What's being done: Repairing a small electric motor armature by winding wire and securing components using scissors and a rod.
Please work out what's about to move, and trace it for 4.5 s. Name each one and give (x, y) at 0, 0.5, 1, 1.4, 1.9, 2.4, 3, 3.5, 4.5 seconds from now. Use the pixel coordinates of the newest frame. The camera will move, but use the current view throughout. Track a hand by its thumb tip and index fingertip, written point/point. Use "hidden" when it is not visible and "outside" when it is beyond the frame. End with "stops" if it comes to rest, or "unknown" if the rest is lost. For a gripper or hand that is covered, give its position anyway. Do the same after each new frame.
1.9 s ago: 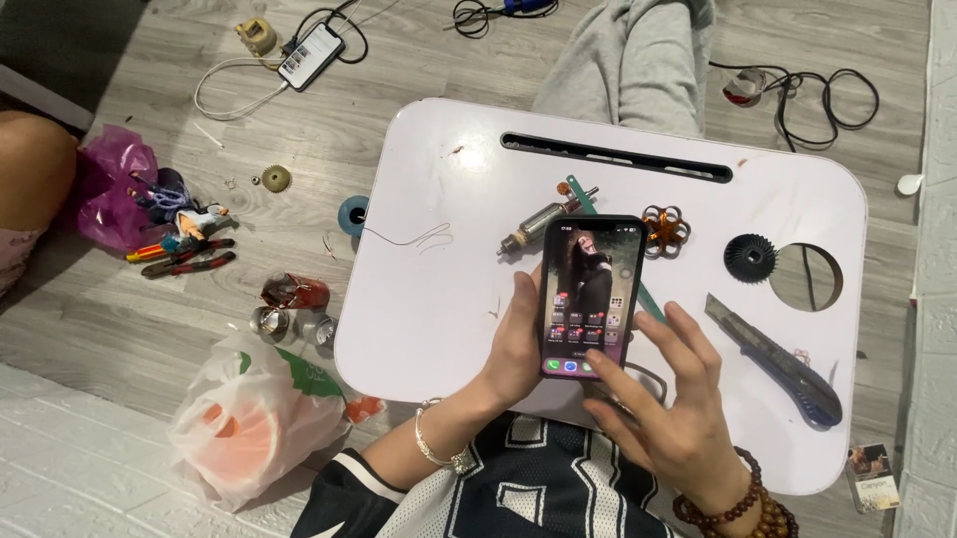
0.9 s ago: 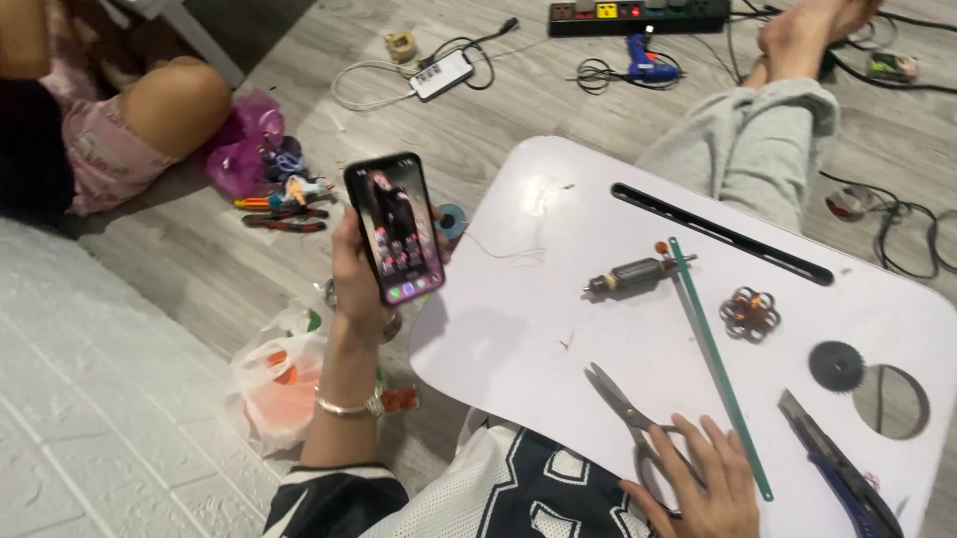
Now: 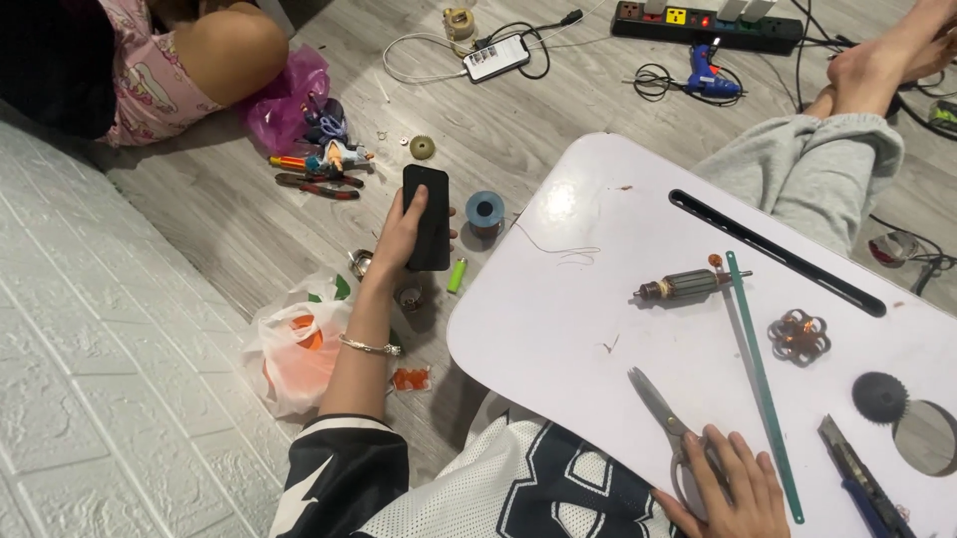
black smartphone: (426, 218) (456, 243) (466, 246) (473, 247) (469, 251) (463, 258) (456, 266) stops
green hacksaw blade: (764, 387) (764, 387) (769, 370) (774, 363) (778, 353) (813, 349) (776, 308) (770, 285) (751, 290)
metal motor armature: (688, 285) (688, 285) (688, 285) (688, 285) (688, 285) (688, 285) (729, 290) (739, 277) (743, 284)
left hand: (421, 189)/(432, 191) (459, 242)/(447, 225) (470, 259)/(453, 244) (491, 268)/(455, 233) (488, 269)/(450, 240) (530, 234)/(517, 199) (740, 305)/(738, 284) (756, 291)/(752, 261) (777, 304)/(761, 274)
right hand: (656, 499)/(690, 441) (661, 501)/(702, 439) (762, 421)/(795, 395) (795, 421)/(791, 410) (791, 423)/(801, 399) (825, 419)/(827, 389) (786, 366)/(781, 338) (778, 360)/(787, 313) (785, 356)/(779, 331)

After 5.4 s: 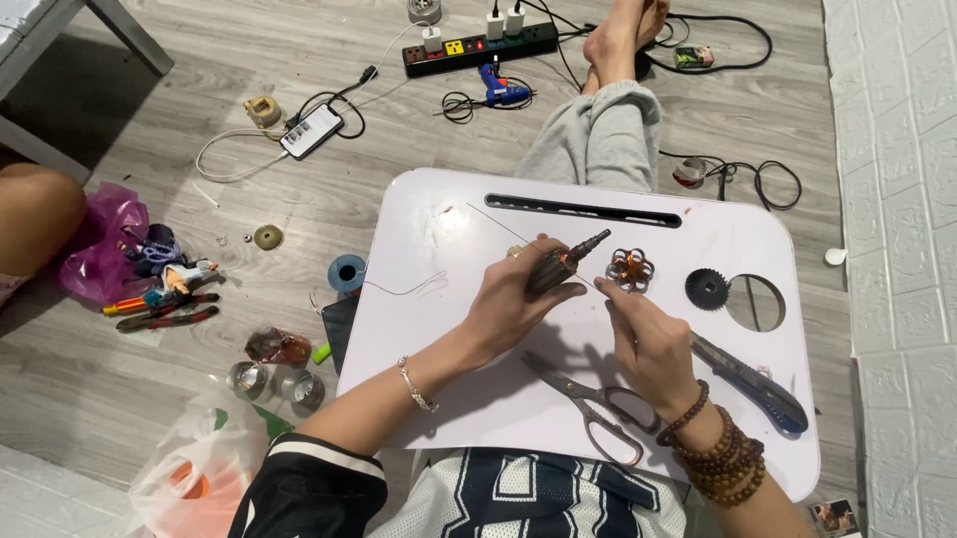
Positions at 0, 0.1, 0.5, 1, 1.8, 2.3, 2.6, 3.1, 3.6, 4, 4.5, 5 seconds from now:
green hacksaw blade: (547, 256) (548, 256) (570, 250) (584, 253) (606, 223) (531, 269) (531, 270) (544, 257) (543, 251) (555, 281) (552, 277) (550, 268)
metal motor armature: (552, 271) (551, 270) (552, 267) (539, 272) (557, 263) (518, 276) (523, 275) (542, 275) stops
left hand: (586, 287)/(571, 247) (583, 288)/(568, 249) (582, 286)/(564, 250) (545, 286)/(548, 262) (562, 278)/(555, 265) (533, 284)/(514, 277) (537, 285)/(517, 274) (552, 284)/(534, 269) stops
right hand: (615, 301)/(599, 286) (616, 302)/(600, 285) (619, 303)/(604, 284) (612, 295)/(600, 275) (651, 305)/(632, 277) (582, 319)/(563, 285) (581, 326)/(558, 285) (583, 328)/(566, 277) (581, 319)/(564, 269) (591, 351)/(575, 301) (593, 353)/(573, 300) (588, 344)/(571, 292)

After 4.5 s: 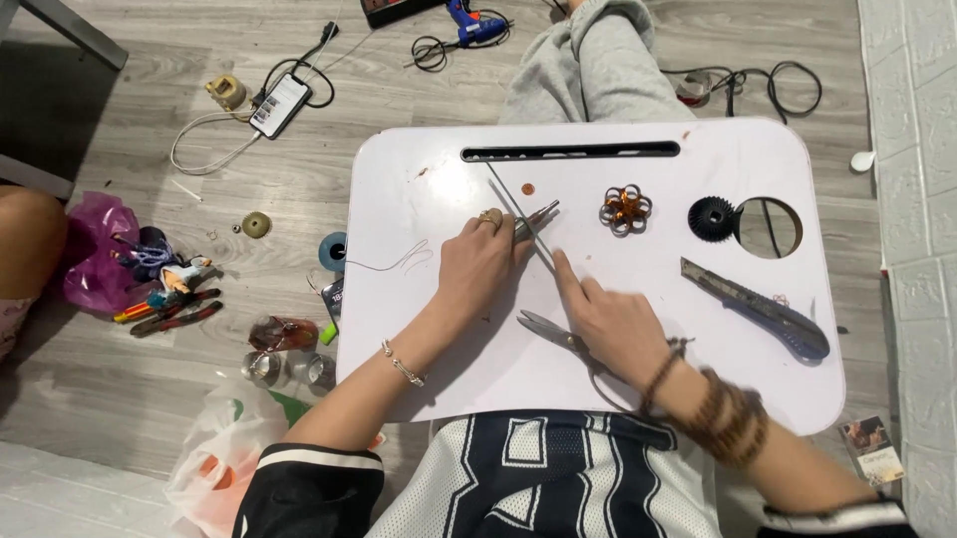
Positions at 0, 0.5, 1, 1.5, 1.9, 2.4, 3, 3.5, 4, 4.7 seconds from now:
green hacksaw blade: (531, 229) (527, 219) (523, 214) (552, 232) (528, 220) (527, 211) (515, 190) (524, 210) (530, 219) (582, 248)
metal motor armature: (520, 230) (522, 229) (524, 229) (525, 230) (521, 227) (522, 226) (520, 216) (510, 220) (504, 221) (514, 221)
right hand: (585, 302)/(556, 250) (579, 293)/(553, 241) (574, 283)/(550, 233) (590, 291)/(576, 248) (571, 274)/(558, 233) (568, 266)/(554, 227) (555, 249)/(538, 205) (573, 266)/(554, 225) (574, 280)/(556, 238) (622, 313)/(603, 270)

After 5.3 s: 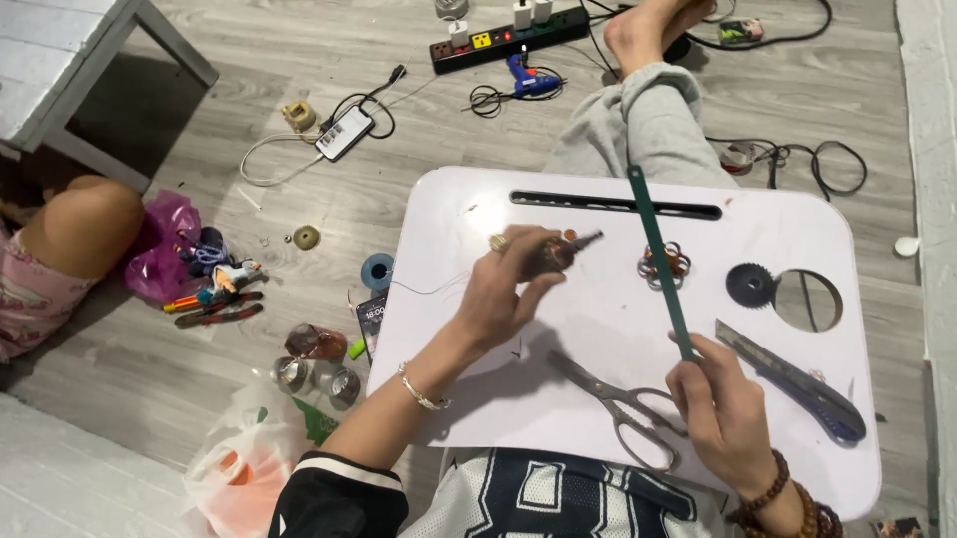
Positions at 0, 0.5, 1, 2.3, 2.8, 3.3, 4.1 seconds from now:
green hacksaw blade: (665, 284) (628, 308) (599, 298) (596, 281) (613, 213) (637, 91) (650, 118)
metal motor armature: (550, 256) (559, 279) (560, 284) (562, 284) (593, 256) (616, 201) (606, 159)
left hand: (565, 274)/(560, 233) (582, 301)/(571, 254) (584, 305)/(571, 258) (582, 304)/(574, 263) (614, 276)/(599, 234) (646, 233)/(645, 142) (632, 182)/(628, 118)
right hand: (684, 369)/(677, 334) (662, 384)/(662, 354) (647, 379)/(642, 343) (635, 363)/(627, 326) (661, 319)/(684, 246) (703, 293)/(714, 203) (695, 292)/(698, 198)

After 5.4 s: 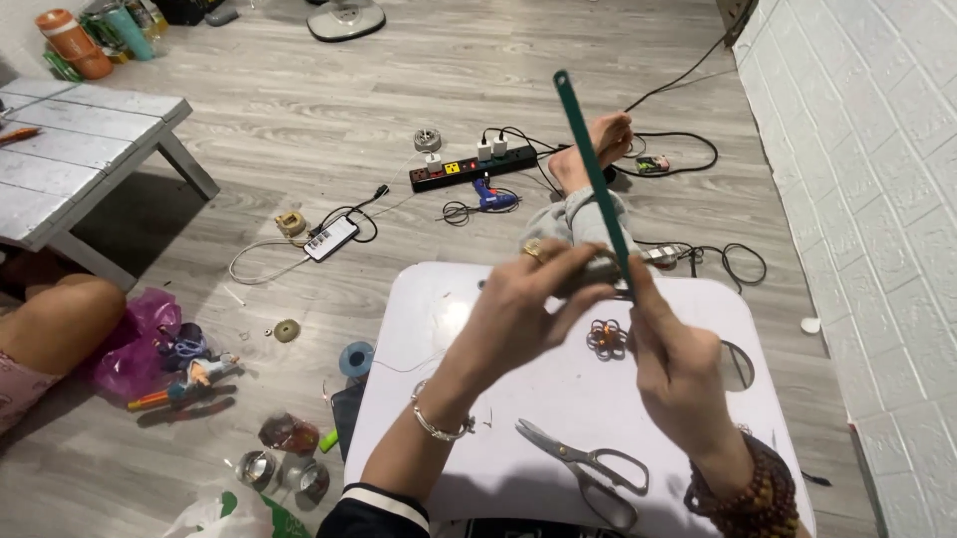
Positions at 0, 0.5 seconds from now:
green hacksaw blade: (603, 197) (584, 231)
metal motor armature: (588, 271) (557, 252)
left hand: (606, 287)/(603, 250) (577, 266)/(571, 229)
right hand: (631, 325)/(635, 257) (621, 341)/(622, 279)

